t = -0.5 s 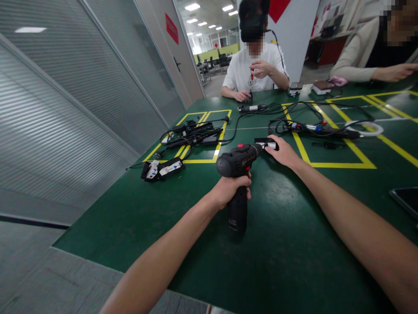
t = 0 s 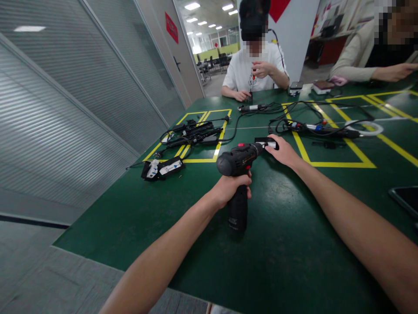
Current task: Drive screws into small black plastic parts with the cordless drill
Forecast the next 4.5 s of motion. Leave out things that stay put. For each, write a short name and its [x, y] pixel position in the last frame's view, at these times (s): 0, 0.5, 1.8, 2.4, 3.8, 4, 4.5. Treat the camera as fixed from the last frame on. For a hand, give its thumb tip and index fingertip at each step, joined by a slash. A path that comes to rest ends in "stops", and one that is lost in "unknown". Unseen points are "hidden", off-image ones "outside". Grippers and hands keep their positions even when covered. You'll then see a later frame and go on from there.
black cordless drill: [238, 168] [238, 168] [240, 170] [244, 182] [272, 222] [276, 226] [275, 224]
left hand: [253, 182]/[252, 177] [253, 182]/[252, 177] [254, 183]/[257, 173] [257, 194]/[259, 183] [278, 231]/[273, 212] [274, 245]/[278, 212] [258, 181]/[257, 167]
right hand: [267, 148]/[267, 137] [267, 148]/[267, 137] [267, 145]/[267, 137] [268, 146]/[267, 136] [286, 134]/[281, 132] [272, 140]/[267, 140] [267, 144]/[265, 145]

